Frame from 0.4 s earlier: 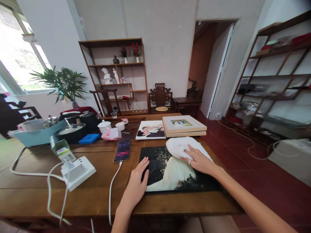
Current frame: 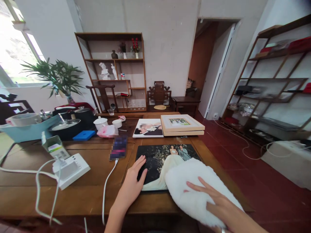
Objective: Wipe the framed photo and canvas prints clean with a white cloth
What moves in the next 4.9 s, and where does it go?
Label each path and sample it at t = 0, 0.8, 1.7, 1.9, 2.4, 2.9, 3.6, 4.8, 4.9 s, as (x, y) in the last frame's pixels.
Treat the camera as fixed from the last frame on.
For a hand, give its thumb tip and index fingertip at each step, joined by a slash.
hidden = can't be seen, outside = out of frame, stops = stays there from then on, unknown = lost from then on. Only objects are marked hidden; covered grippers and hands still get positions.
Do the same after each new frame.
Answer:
white fluffy cloth: (202, 191) (194, 174) (179, 189) (174, 168) (171, 164) (173, 158) (172, 187) (191, 148) (191, 150)
right hand: (207, 220)/(192, 206) (192, 194)/(187, 191) (176, 217)/(166, 209) (170, 185)/(165, 180) (166, 181)/(157, 176) (166, 168)/(163, 164) (183, 221)/(169, 218) (183, 150)/(183, 147) (184, 155)/(182, 151)

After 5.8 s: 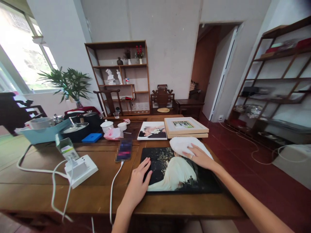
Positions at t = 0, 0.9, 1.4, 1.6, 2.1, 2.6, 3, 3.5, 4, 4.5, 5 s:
white fluffy cloth: (190, 149) (186, 148) (184, 184) (177, 160) (179, 179) (181, 158) (171, 184) (175, 155) (175, 151) (194, 164) (186, 160)
right hand: (184, 154)/(182, 151) (180, 153)/(178, 152) (191, 212)/(179, 210) (172, 170)/(169, 169) (177, 201)/(168, 197) (174, 167)/(170, 164) (172, 213)/(163, 212) (165, 159)/(164, 159) (168, 155)/(167, 155) (189, 175)/(185, 175) (184, 173)/(183, 173)

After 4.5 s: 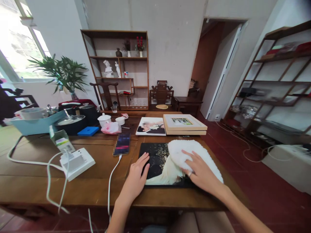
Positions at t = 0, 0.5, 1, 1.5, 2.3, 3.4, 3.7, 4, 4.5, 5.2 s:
white fluffy cloth: (193, 161) (184, 156) (194, 164) (199, 167) (204, 178) (181, 173) (169, 146) (171, 155) (194, 162) (171, 176)
right hand: (187, 171)/(183, 170) (182, 169)/(181, 168) (187, 176)/(182, 175) (191, 178)/(188, 176) (202, 199)/(200, 201) (175, 194)/(169, 190) (159, 152)/(159, 151) (160, 166)/(159, 165) (193, 171)/(191, 166) (172, 201)/(166, 201)

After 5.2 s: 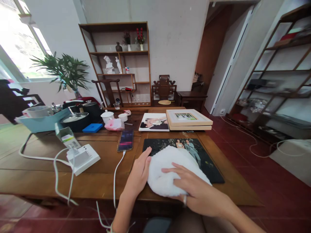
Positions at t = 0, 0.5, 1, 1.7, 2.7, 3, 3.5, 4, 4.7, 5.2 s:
white fluffy cloth: (175, 171) (186, 147) (164, 143) (193, 140) (193, 146) (192, 147) (201, 177) (188, 140) (199, 167) (188, 143)
left hand: (150, 158)/(152, 149) (152, 160)/(156, 154) stops
right hand: (176, 196)/(170, 196) (173, 146)/(174, 150) (158, 147)/(156, 149) (189, 139)/(187, 138) (195, 158)/(186, 152) (199, 160)/(186, 153) (223, 209)/(201, 201) (191, 146)/(184, 143) (216, 197)/(195, 185) (189, 154)/(179, 149)

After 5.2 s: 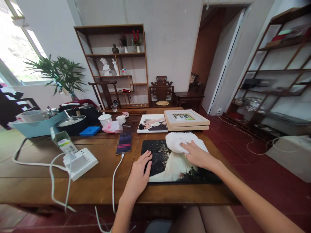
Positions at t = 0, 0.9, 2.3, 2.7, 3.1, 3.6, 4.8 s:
white fluffy cloth: (186, 144) (175, 141) (173, 151) (193, 169) (183, 154) (179, 174) (174, 141)
left hand: (151, 163)/(155, 157) (151, 163)/(155, 156) (151, 162)/(155, 156) (151, 163)/(155, 157) (151, 161)/(153, 151) (152, 161)/(155, 153) (152, 163)/(157, 157)
right hand: (188, 155)/(178, 149) (176, 149)/(168, 147) (173, 167)/(162, 161) (207, 194)/(189, 187) (183, 169)/(170, 162) (203, 201)/(180, 197) (177, 147)/(170, 147)

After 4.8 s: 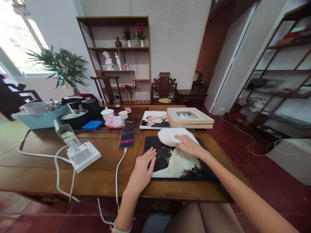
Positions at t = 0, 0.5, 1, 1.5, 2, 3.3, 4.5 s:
white fluffy cloth: (177, 138) (195, 141) (202, 172) (193, 140) (209, 181) (214, 178) (196, 165)
right hand: (180, 144)/(173, 144) (196, 149)/(188, 145) (219, 200)/(195, 188) (197, 145)/(189, 146) (225, 211)/(199, 196) (234, 211)/(204, 190) (201, 185)/(186, 179)

